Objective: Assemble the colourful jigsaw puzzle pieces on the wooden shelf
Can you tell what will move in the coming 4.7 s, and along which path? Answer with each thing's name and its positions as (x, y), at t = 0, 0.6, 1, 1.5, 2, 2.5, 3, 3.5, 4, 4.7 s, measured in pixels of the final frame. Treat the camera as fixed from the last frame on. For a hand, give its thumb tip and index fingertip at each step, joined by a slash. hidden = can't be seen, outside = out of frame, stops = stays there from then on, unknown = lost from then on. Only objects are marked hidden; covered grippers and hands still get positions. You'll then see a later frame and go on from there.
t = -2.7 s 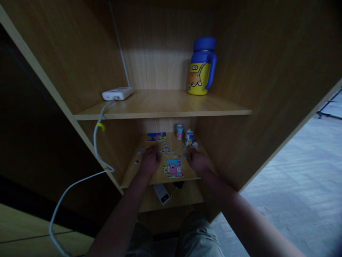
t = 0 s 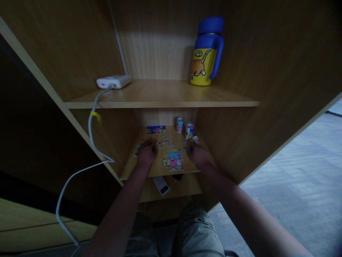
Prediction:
left hand: (155, 148)/(154, 147) (154, 149)/(157, 147) (155, 147)/(156, 147) (154, 146)/(154, 148) (155, 150)/(159, 148) (156, 151)/(161, 150) (160, 151)/(163, 150) (156, 151)/(161, 146) (157, 150)/(161, 149) (158, 150)/(161, 152)

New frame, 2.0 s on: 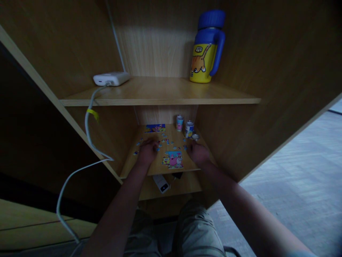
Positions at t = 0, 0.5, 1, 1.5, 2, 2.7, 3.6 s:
left hand: (154, 148)/(158, 146) (155, 149)/(160, 149) (159, 149)/(162, 149) (155, 149)/(160, 144) (157, 148)/(160, 148) (157, 149)/(160, 150) (146, 147)/(144, 144)

